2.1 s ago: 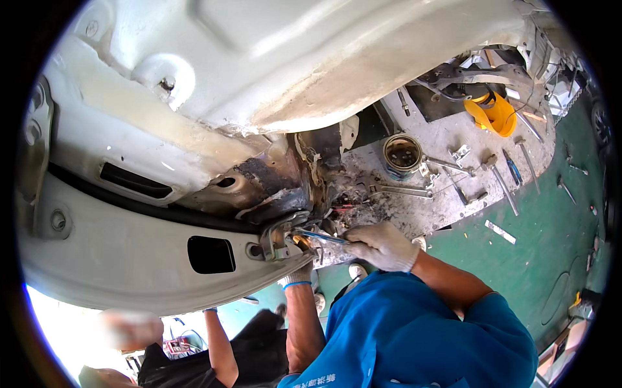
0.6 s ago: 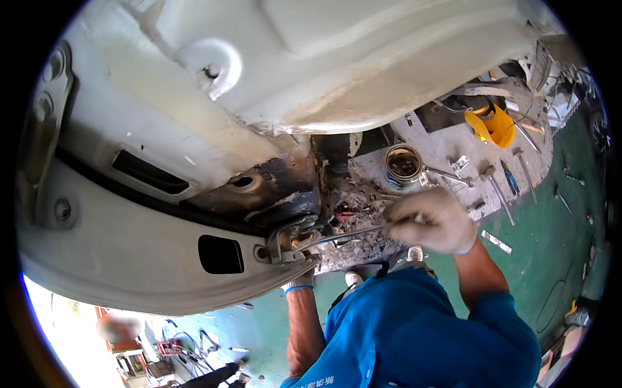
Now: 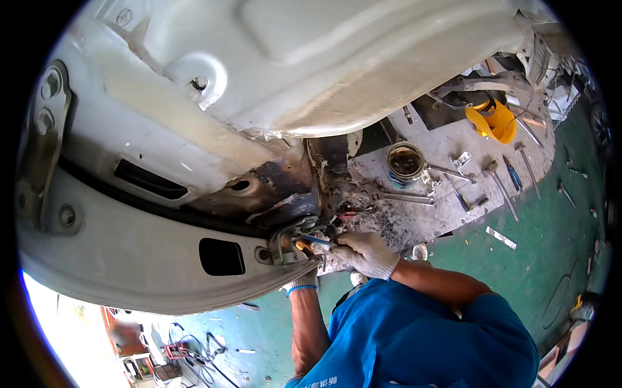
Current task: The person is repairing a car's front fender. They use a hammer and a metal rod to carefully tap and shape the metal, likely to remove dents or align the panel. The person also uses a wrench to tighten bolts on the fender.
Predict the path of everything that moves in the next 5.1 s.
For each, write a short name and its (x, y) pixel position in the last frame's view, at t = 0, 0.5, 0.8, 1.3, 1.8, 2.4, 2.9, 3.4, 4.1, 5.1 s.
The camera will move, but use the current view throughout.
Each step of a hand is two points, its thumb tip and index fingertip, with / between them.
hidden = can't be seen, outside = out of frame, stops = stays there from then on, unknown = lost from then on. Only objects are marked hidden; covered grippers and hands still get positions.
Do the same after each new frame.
silver combination wrench: (319, 242) (330, 225) (235, 226) (343, 244) (324, 239) (332, 230) (239, 261) (336, 241) (235, 235) (321, 239)
left hand: (309, 241)/(293, 232) (304, 243)/(293, 234) (306, 242)/(293, 232) (309, 243)/(293, 232) (311, 245)/(291, 233) (310, 243)/(293, 232) (308, 245)/(293, 235) (310, 246)/(290, 235) (275, 250)/(279, 236) (279, 245)/(286, 231)
right hand: (336, 252)/(336, 245) (339, 230)/(343, 215) (241, 244)/(265, 227) (377, 241)/(373, 239) (347, 249)/(346, 242) (361, 235)/(368, 228) (255, 257)/(264, 239) (364, 250)/(364, 244) (249, 241)/(262, 226) (344, 247)/(344, 240)

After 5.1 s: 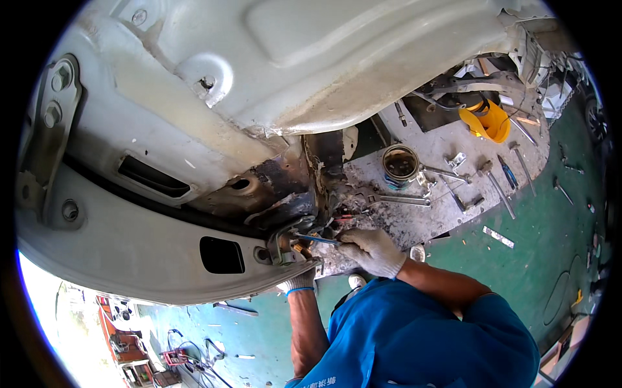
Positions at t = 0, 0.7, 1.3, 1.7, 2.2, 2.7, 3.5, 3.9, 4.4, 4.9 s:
silver combination wrench: (319, 240) (230, 244) (339, 250) (322, 239) (337, 225) (279, 214) (319, 237) (236, 237) (371, 214) (323, 240)
left hand: (277, 247)/(284, 234) (278, 246)/(282, 233) (277, 244)/(284, 231) (308, 253)/(288, 241) (306, 244)/(285, 235) (290, 247)/(286, 233) (281, 244)/(283, 231) (286, 249)/(286, 234) (291, 243)/(287, 232) (298, 246)/(289, 235)
right hand: (342, 248)/(342, 241) (249, 248)/(266, 236) (371, 251)/(366, 242) (350, 245)/(349, 236) (363, 227)/(365, 213) (271, 234)/(283, 218) (337, 247)/(340, 241) (255, 242)/(269, 226) (399, 232)/(395, 224) (350, 246)/(347, 238)

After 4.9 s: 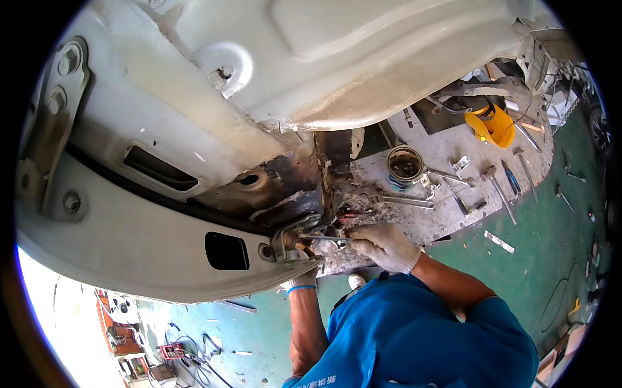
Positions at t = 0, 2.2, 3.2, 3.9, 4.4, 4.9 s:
silver combination wrench: (328, 239) (322, 243) hidden (407, 204) (393, 200) (395, 191)
left hand: (301, 244)/(292, 233) (295, 247)/(289, 234) (274, 253)/(281, 234) (319, 246)/(294, 239) (314, 245)/(288, 239) (301, 241)/(294, 229)
right hand: (355, 245)/(352, 237) (338, 254)/(340, 248) (284, 242)/(292, 228) (418, 231)/(416, 228) (392, 218)/(395, 212) (307, 242)/(302, 238)

